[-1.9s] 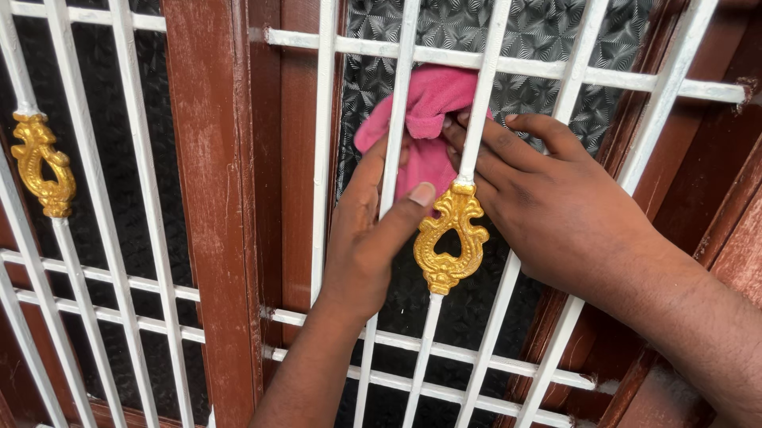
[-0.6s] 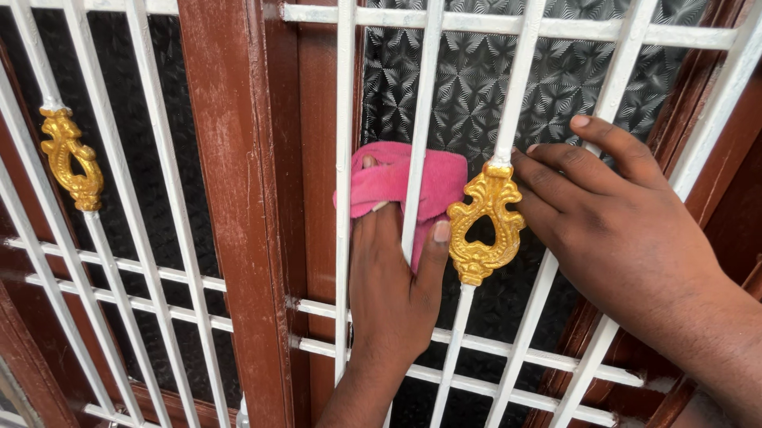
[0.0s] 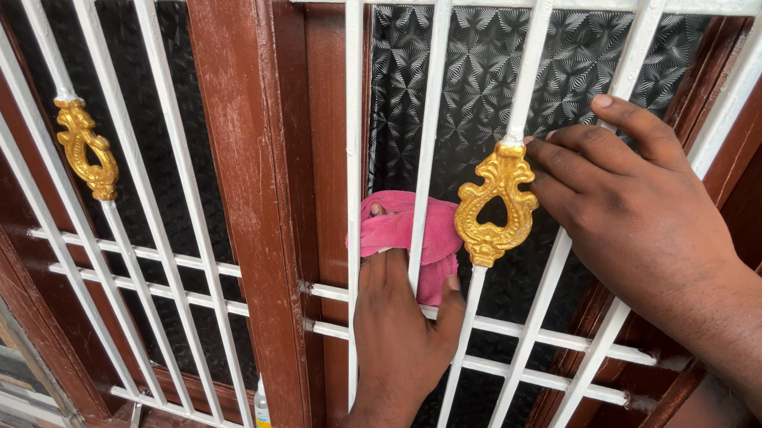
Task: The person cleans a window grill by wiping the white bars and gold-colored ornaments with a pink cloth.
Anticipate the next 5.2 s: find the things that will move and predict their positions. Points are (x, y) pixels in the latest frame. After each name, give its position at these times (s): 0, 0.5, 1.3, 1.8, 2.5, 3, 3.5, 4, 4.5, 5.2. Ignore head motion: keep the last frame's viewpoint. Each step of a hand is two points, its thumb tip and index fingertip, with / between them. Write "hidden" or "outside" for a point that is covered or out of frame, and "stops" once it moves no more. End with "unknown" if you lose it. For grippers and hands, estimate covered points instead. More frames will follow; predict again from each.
pink cloth: (408, 232) (407, 254) (429, 277) (440, 283) (445, 295) (443, 293) (450, 290) (491, 339) outside (573, 281)
left hand: (449, 281)/(415, 260) (415, 298)/(404, 298) (416, 298)/(401, 272) (422, 307)/(414, 295) (422, 318)/(413, 302) (423, 314)/(415, 304) (425, 311)/(415, 295) (425, 305)/(413, 275) (427, 302)/(408, 273) (431, 303)/(410, 276)
right hand: (571, 196)/(557, 174) (572, 199)/(556, 180) (573, 203)/(556, 182) (571, 199)/(555, 180) (568, 409)/(550, 375) (456, 416)/(482, 353) (466, 394)/(478, 344) outside/(528, 401) outside/(587, 406) (545, 313)/(601, 262)

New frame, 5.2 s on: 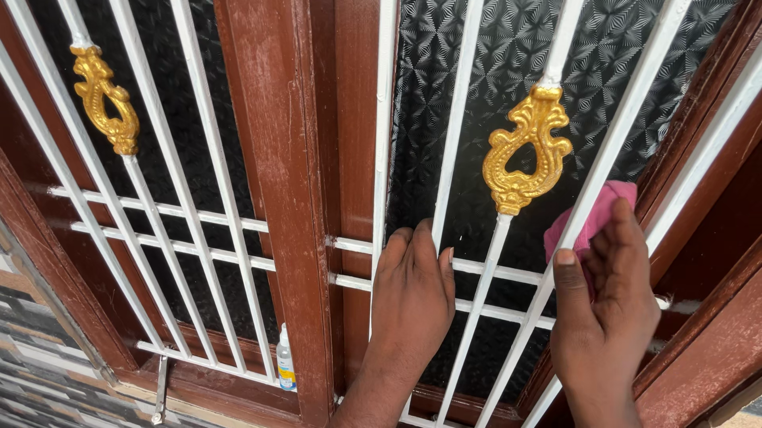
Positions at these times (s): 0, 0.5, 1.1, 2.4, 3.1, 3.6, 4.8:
pink cloth: (592, 222) (495, 220) (489, 225) (465, 224) (459, 232) (458, 249) (451, 257)
left hand: (448, 252)/(426, 227) (445, 251)/(425, 226) (473, 238)/(437, 255) (447, 233)/(414, 216) (463, 299)/(426, 264) (443, 323)/(408, 287) (405, 294)/(397, 278)
right hand: (564, 253)/(620, 203) (622, 170)/(525, 166) (556, 197)/(522, 185) (535, 208)/(512, 207) (530, 207)/(510, 212) (546, 177)/(490, 197) (537, 190)/(487, 217)

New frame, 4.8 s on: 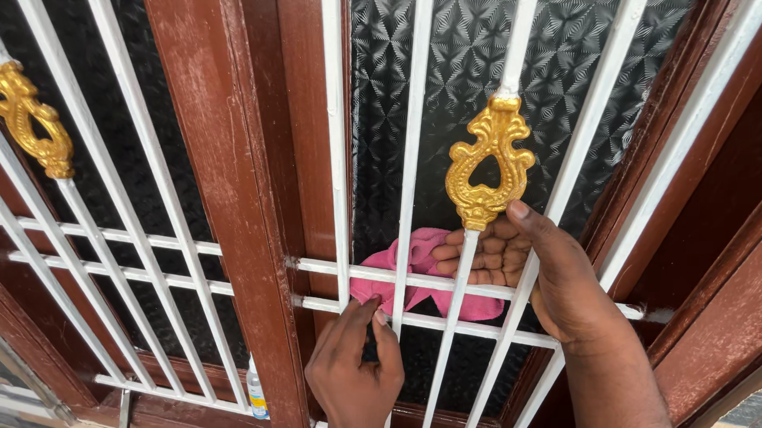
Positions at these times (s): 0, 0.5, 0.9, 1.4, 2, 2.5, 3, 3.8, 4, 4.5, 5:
pink cloth: (426, 271) (427, 274) (438, 283) (438, 285) (428, 277) (428, 286) (385, 342) (426, 345) (423, 337) (437, 349) (435, 342)
left hand: (378, 311)/(370, 295) (404, 313)/(386, 284) (403, 375)/(383, 349) (409, 346)/(416, 321) (409, 349)/(377, 310) (429, 360)/(371, 322) (421, 369)/(367, 327) (410, 368)/(422, 317) (409, 347)/(420, 313) (414, 350)/(432, 322) (414, 353)/(438, 326)
right hand: (516, 198)/(465, 226) (505, 207)/(466, 233) (498, 206)/(462, 232) (496, 208)/(466, 236) (496, 210)/(469, 233) (497, 212)/(475, 227) (495, 214)/(473, 225) (502, 213)/(477, 219) (503, 216)/(482, 225) (498, 284)/(536, 247) (442, 391)/(462, 358)

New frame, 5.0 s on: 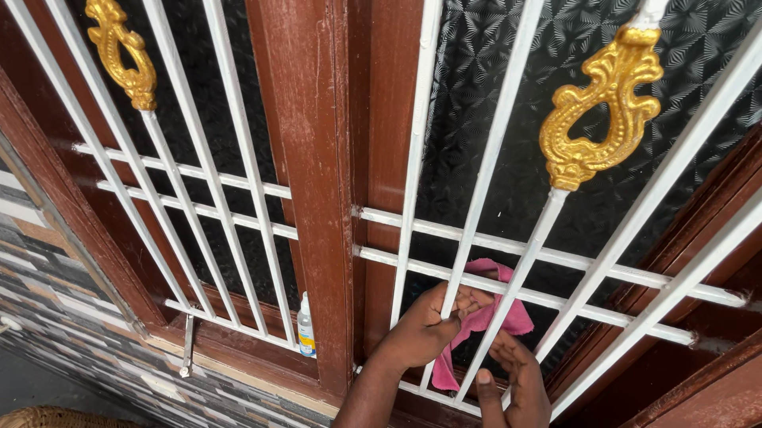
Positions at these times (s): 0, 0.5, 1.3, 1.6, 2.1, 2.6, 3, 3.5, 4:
pink cloth: (481, 315) (485, 310) (500, 306) (493, 329) (500, 329) (506, 302) (494, 314) (523, 378) (569, 356)
left hand: (457, 324)/(486, 299) (459, 320)/(478, 300) (455, 317)/(466, 293) (449, 309)/(459, 296) (449, 313)/(458, 307) (449, 313)/(456, 312) stops
right hand: (483, 365)/(505, 335) (460, 352)/(470, 315) (459, 331)/(483, 311) (475, 348)/(483, 344) (470, 343)/(476, 331) (483, 318)/(487, 315) (489, 330)/(478, 316) (485, 383)/(528, 346) (499, 353)/(538, 336)

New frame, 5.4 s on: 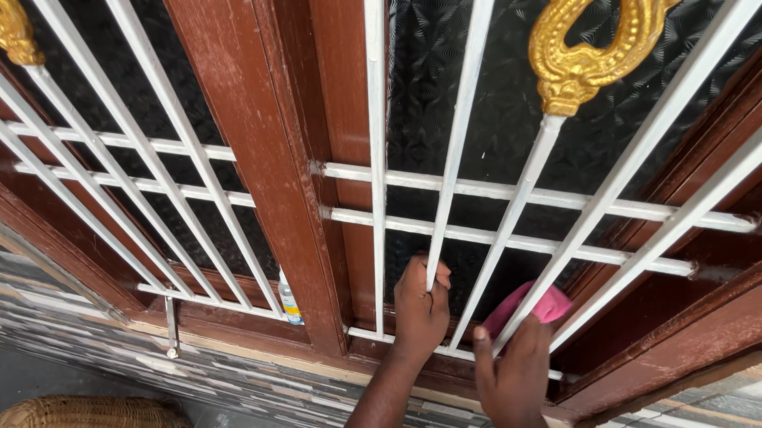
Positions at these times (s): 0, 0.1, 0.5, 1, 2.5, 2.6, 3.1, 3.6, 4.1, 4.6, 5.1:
pink cloth: (530, 307) (530, 312) (529, 316) (545, 312) (573, 274) (572, 266) (536, 317) (571, 356) outside (748, 76) outside
left hand: (436, 278)/(443, 273) (439, 278)/(445, 275) (440, 282)/(447, 278) (440, 285)/(444, 282) (434, 290)/(440, 287) (435, 288)/(440, 287) (436, 292)/(442, 289) (435, 297)/(439, 295) (436, 302)/(442, 300) (439, 302)/(444, 302) (434, 316)/(441, 292)
right hand: (480, 325)/(508, 319) (481, 327)/(513, 318) (472, 336)/(520, 321) (475, 323)/(518, 323) (502, 294)/(548, 287) (502, 285)/(545, 279) (499, 341)/(520, 311) (547, 354)/(519, 323) outside outside outside

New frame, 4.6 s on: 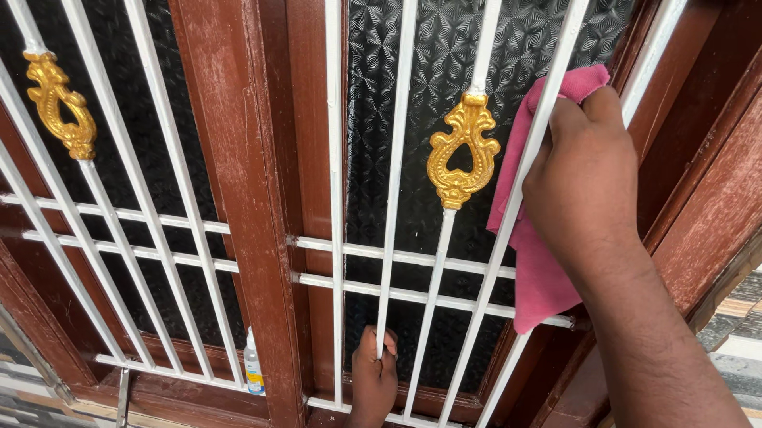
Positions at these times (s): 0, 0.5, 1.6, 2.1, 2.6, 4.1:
pink cloth: (533, 178) (510, 113) (505, 116) (485, 154) (473, 151) (476, 218)
left hand: (388, 349)/(391, 346) (385, 363)/(389, 340) (516, 183)/(542, 189) (575, 242)/(472, 206) (581, 239)/(474, 191) (520, 307)/(483, 253)
right hand: (557, 144)/(548, 125) (604, 42)/(553, 12) (557, 63)/(525, 61) (548, 68)/(510, 75) (549, 76)/(505, 94) (536, 118)/(497, 122)

